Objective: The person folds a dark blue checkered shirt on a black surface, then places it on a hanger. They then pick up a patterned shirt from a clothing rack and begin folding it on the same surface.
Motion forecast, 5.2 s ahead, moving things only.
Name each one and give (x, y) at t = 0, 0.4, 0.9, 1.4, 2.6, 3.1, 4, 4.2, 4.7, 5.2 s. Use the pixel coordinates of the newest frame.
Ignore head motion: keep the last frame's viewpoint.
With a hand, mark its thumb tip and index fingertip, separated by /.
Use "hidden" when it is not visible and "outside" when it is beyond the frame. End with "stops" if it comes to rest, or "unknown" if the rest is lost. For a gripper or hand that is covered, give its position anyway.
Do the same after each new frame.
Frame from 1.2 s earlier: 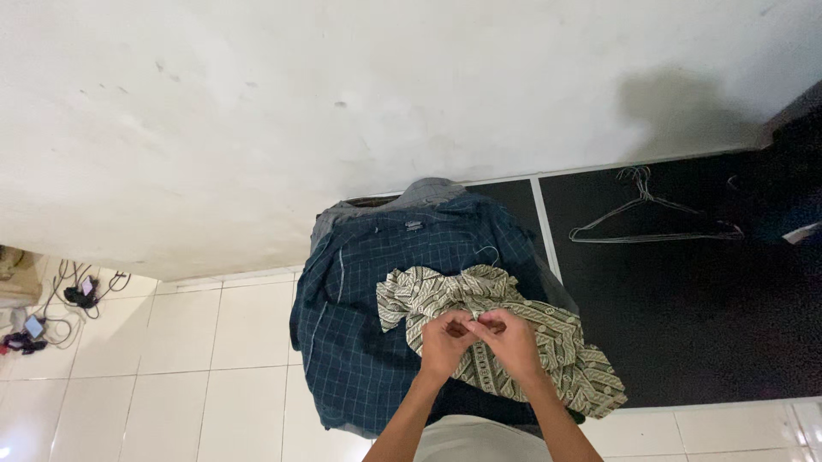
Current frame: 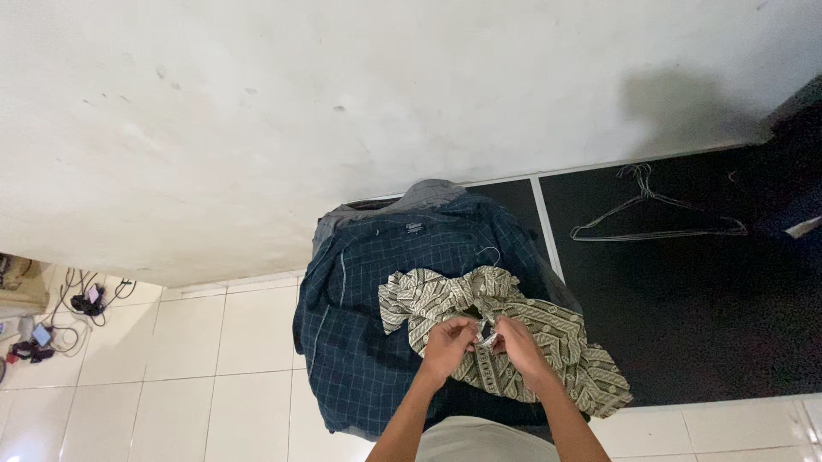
left hand: (474, 330)/(479, 327) (472, 323)/(474, 316) (467, 330)/(470, 329) (465, 325)/(464, 324) (485, 326)/(487, 318) (486, 325)/(486, 314) (502, 333)/(498, 328) (511, 336)/(506, 330) (505, 324)/(502, 322) (505, 332)/(502, 335)
right hand: (501, 322)/(494, 334) (483, 325)/(487, 323) (481, 334)/(489, 335) (478, 336)/(487, 337) (495, 327)/(493, 321) (508, 321)/(510, 326) (531, 299)/(544, 291) (512, 319)/(529, 334) (516, 322)/(515, 330) (520, 320)/(517, 331)

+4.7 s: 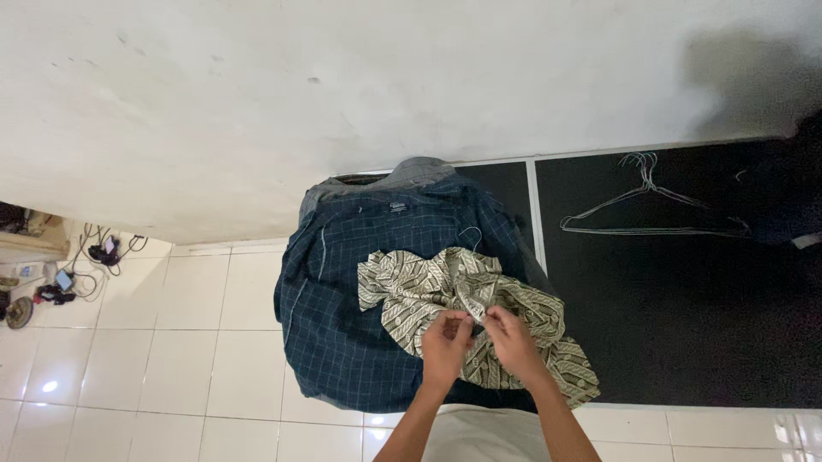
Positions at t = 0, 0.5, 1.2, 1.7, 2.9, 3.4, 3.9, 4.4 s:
left hand: (472, 320)/(470, 317) (472, 327)/(470, 329) (470, 331)/(470, 330) (463, 333)/(462, 334) (458, 332)/(458, 331) (461, 336)/(458, 332) (461, 331)/(459, 328) (461, 329)/(459, 328)
right hand: (486, 317)/(486, 325) (490, 316)/(488, 325) (487, 311)/(488, 312) (479, 317)/(478, 316) (470, 332)/(471, 334) stops

